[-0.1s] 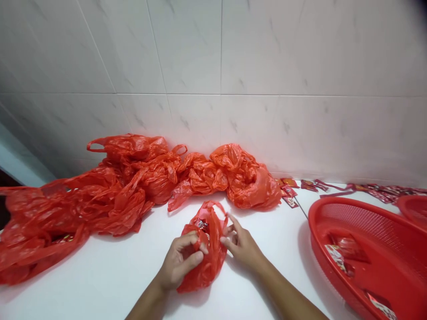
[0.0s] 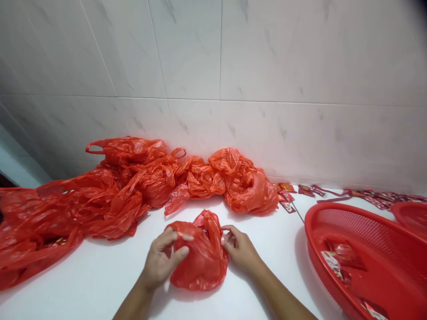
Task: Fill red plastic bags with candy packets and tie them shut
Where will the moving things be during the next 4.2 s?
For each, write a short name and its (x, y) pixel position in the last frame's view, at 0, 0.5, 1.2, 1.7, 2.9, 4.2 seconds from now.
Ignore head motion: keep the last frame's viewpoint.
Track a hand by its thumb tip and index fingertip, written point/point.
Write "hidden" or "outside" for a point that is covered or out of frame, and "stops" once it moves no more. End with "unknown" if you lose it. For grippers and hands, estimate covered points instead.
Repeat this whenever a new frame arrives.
red plastic bag with candy: (198, 253) (197, 262) outside hidden hidden hidden
red plastic bag: hidden hidden hidden hidden (144, 212) (222, 232)
left hand: (193, 251)/(195, 247) (216, 264)/(214, 233) outside (106, 229)/(90, 203) (89, 182)/(106, 179) unknown
right hand: (222, 241)/(219, 228) (226, 275)/(202, 256) (232, 248)/(232, 224) (243, 226)/(247, 204) (233, 233)/(241, 210) (235, 235)/(227, 232)

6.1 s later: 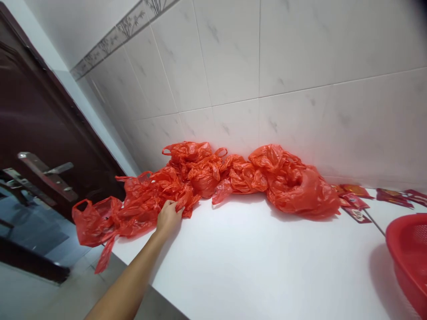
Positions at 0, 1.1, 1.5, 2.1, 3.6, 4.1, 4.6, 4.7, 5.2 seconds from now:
red plastic bag: (181, 196) (218, 184) (288, 248) (271, 223) (288, 241) stops
left hand: (182, 206)/(181, 207) (210, 226)/(216, 217) (272, 280)/(282, 261) (272, 238)/(279, 231) (271, 263)/(274, 230) (272, 260)/(276, 227) (273, 261)/(277, 227) (271, 258)/(278, 226) (277, 255)/(280, 225)

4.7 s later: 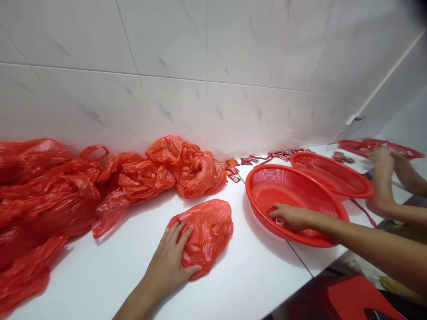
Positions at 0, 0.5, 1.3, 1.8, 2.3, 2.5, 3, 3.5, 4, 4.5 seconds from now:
red plastic bag: (202, 233) (203, 235) (190, 235) (172, 237) (187, 241) (189, 246) (176, 246) (170, 251) (175, 276) (194, 262)
handful of candy packets: (280, 220) (272, 193) (181, 232) (163, 245) (163, 245) (163, 245) (163, 245) (163, 245) hidden hidden
left hand: (192, 263)/(192, 227) (195, 258)/(192, 227) (153, 238)/(164, 233) (123, 229)/(128, 223) (185, 276)/(169, 219) (188, 256)/(182, 224) (148, 236)/(152, 232) (124, 228)/(125, 238) (156, 215)/(166, 208) (171, 219)/(169, 222)
right hand: (283, 227)/(274, 227) (261, 198)/(263, 187) (194, 221)/(193, 205) (192, 234)/(201, 202) (207, 219)/(199, 215) (202, 223)/(194, 223) (199, 223)/(204, 209) (200, 218)/(205, 227) (149, 248)/(148, 204) (169, 206)/(179, 226)

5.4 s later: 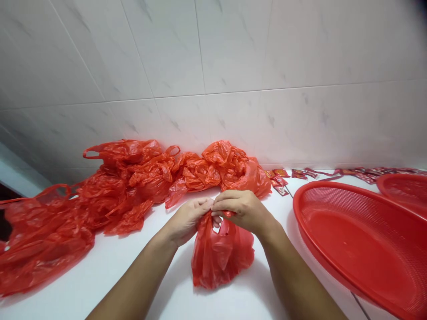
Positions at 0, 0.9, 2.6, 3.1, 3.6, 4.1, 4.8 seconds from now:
red plastic bag: (222, 252) (210, 252) (164, 257) (14, 293) (69, 259) stops
left hand: (217, 202)/(218, 217) (199, 240)/(191, 224) (162, 248)/(172, 248) (34, 290)/(44, 280) (134, 232)/(128, 219) (229, 193)/(227, 183) (169, 182)/(171, 181)
right hand: (217, 209)/(211, 218) (238, 213)/(240, 228) unknown

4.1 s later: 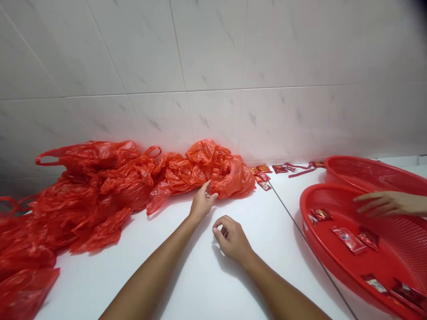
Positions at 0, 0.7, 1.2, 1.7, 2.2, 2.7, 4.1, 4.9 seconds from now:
red plastic bag: (204, 152) (204, 152) (204, 152) (202, 165) (216, 137) (197, 223) (207, 228) (208, 228)
left hand: (214, 195)/(213, 184) (149, 189)/(151, 187) (175, 196)/(171, 193) (198, 163)/(203, 156) (186, 167)/(187, 173) (181, 222)/(180, 237) (209, 253)/(220, 248) (202, 247)/(201, 240)
right hand: (216, 230)/(214, 232) (221, 225)/(222, 210) (196, 234)/(191, 214) (184, 223)/(185, 196) (191, 207)/(193, 195) unknown

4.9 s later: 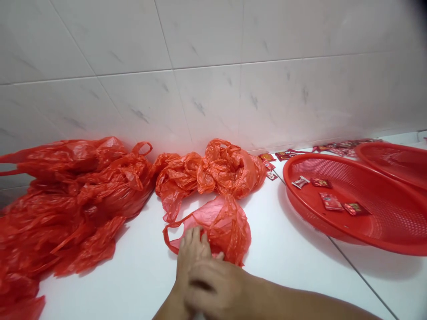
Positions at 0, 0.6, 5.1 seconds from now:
red plastic bag: (217, 229) (218, 238) (229, 240)
left hand: (211, 249)/(208, 241) (208, 252)/(199, 236) (217, 256)/(219, 232)
right hand: (197, 299)/(189, 301) (239, 242)/(235, 224) unknown

